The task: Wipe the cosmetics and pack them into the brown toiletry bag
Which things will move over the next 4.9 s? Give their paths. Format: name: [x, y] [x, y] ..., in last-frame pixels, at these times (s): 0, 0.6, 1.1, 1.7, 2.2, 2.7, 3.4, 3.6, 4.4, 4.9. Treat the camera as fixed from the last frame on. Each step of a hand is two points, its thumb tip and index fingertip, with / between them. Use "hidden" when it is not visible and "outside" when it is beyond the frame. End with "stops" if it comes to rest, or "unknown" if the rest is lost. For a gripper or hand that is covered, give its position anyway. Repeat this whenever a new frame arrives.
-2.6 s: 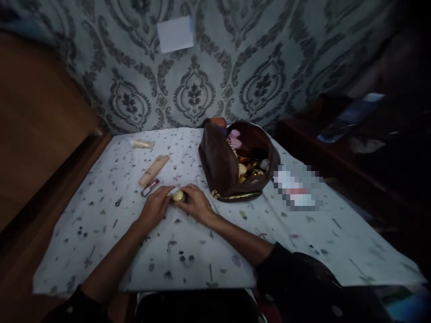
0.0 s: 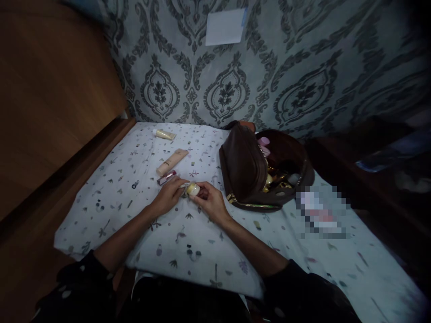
small bottle with round yellow cap: [194, 190] [199, 187] [197, 188] [198, 188] [198, 189] [202, 185] [198, 190] [196, 189] [201, 188] [310, 158]
white wipe: [185, 188] [194, 191] [185, 188] [188, 188] [190, 188] [193, 192] [186, 192] [186, 190] [190, 200] [195, 203]
left hand: [185, 187]/[191, 186] [185, 192]/[195, 188] [183, 189]/[189, 186] [188, 188]/[192, 183] [183, 189]/[194, 185] [186, 193]/[198, 189] [179, 193]/[191, 192] [184, 192]/[189, 190] [195, 193]/[189, 191] [197, 194]/[190, 195]
right hand: [189, 196]/[192, 186] [191, 196]/[194, 180] [191, 196]/[192, 181] [199, 187]/[191, 179] [192, 193]/[198, 184] [199, 185]/[203, 181] [201, 185]/[198, 186] [197, 188]/[198, 185] [196, 193]/[198, 182] [302, 162]/[306, 149]

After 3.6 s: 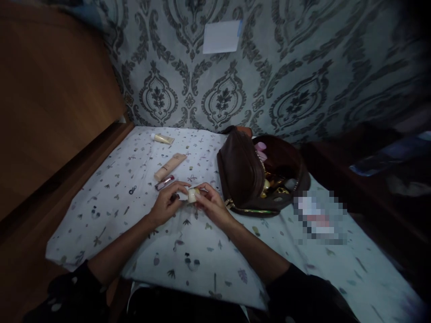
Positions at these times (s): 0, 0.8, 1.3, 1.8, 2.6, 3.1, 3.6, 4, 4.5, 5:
small bottle with round yellow cap: [194, 195] [198, 194] [298, 166] [302, 152] hidden hidden hidden [279, 170] hidden hidden
white wipe: [183, 196] [188, 206] [193, 209] [196, 209] [195, 212] [197, 213] [198, 214] [195, 215] stops
left hand: [181, 198]/[186, 196] [192, 199]/[186, 197] [194, 200]/[187, 201] [198, 201]/[191, 203] [194, 207]/[189, 206] [197, 206]/[191, 207] [198, 207]/[192, 207] [195, 209]/[190, 208] stops
right hand: [195, 194]/[196, 191] [194, 199]/[196, 188] [296, 169]/[300, 156] [297, 139]/[287, 149] [263, 177]/[264, 168] unknown

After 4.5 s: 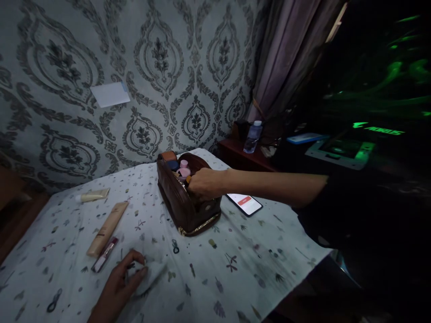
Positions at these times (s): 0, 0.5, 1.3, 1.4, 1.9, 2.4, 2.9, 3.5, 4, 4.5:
white wipe: [150, 274] [148, 274] [148, 275] [148, 275] [148, 275] [150, 274] [149, 272] [101, 254] [77, 253] [96, 256]
left hand: [144, 266]/[142, 266] [145, 267]/[142, 267] [145, 266]/[142, 266] [145, 266]/[142, 266] [146, 267]/[143, 266] [145, 268]/[143, 267] [144, 264]/[142, 264] [94, 245]/[91, 247] [69, 250]/[69, 250] [98, 254]/[100, 249]
right hand: [198, 197]/[197, 192] [197, 194]/[193, 189] [200, 207]/[195, 198] [200, 208]/[196, 200] [200, 209]/[192, 195] [202, 208]/[198, 199] [181, 218]/[195, 224] [130, 246]/[127, 243] [125, 246]/[115, 241] [112, 259]/[109, 254]

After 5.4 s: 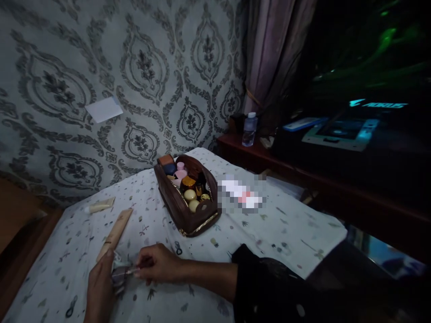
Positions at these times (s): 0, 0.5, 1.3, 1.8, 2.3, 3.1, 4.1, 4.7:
lip gloss tube with silver cap: [129, 271] [136, 257] [144, 233] [145, 233] [144, 234] [147, 235] [143, 241] [141, 236]
white wipe: [119, 269] [126, 258] [136, 241] [133, 244] [131, 243] [134, 245] [137, 241] hidden
right hand: [128, 282]/[139, 271] [135, 267]/[141, 262] [142, 232]/[148, 230] [144, 229]/[150, 229] [147, 228]/[153, 226] [144, 233]/[151, 231] [142, 238]/[145, 234] [145, 233]/[145, 223]

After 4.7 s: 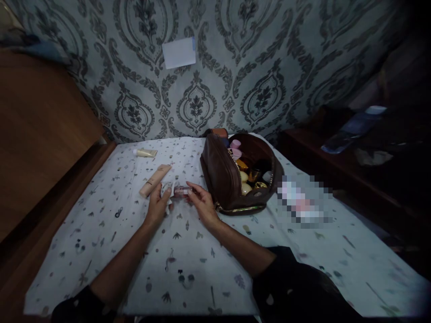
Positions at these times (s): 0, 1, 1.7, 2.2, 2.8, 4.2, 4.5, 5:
lip gloss tube with silver cap: [182, 191] [184, 198] [183, 196] [180, 195] [186, 199] [187, 199] [181, 197] [178, 195]
white wipe: hidden [174, 197] [173, 195] [170, 193] [181, 200] [182, 201] [171, 195] [166, 193]
right hand: [187, 190]/[186, 182] [179, 203]/[178, 194] [180, 200]/[181, 195] [181, 197]/[180, 192] [181, 203]/[181, 185] [182, 203]/[183, 186] [181, 201]/[181, 195] [179, 197]/[181, 193]

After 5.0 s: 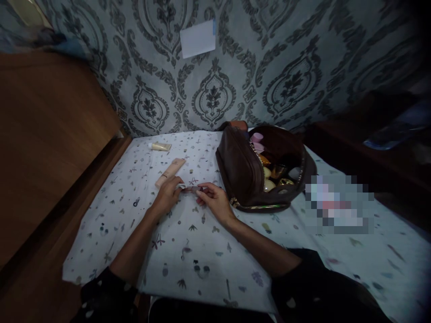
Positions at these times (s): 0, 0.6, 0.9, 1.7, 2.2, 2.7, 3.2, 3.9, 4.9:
lip gloss tube with silver cap: [194, 188] [202, 191] [196, 191] [197, 192] [195, 191] [194, 194] [325, 154] [286, 150] [269, 155]
white wipe: [182, 187] [194, 192] [187, 190] [189, 193] [183, 189] [182, 193] [208, 190] [263, 184] [259, 187]
left hand: [180, 187]/[184, 187] [188, 194]/[197, 192] [181, 191]/[189, 190] [182, 192]/[192, 187] [177, 189]/[185, 189] [178, 186]/[184, 184] [236, 181]/[250, 174] [251, 183]/[281, 166] [246, 185]/[268, 170]
right hand: [195, 191]/[197, 187] [197, 196]/[195, 183] [197, 195]/[196, 189] [196, 196]/[196, 183] [197, 195]/[197, 189] [197, 198]/[195, 193] [348, 154]/[335, 141] [290, 148]/[283, 145] [269, 157]/[272, 156]

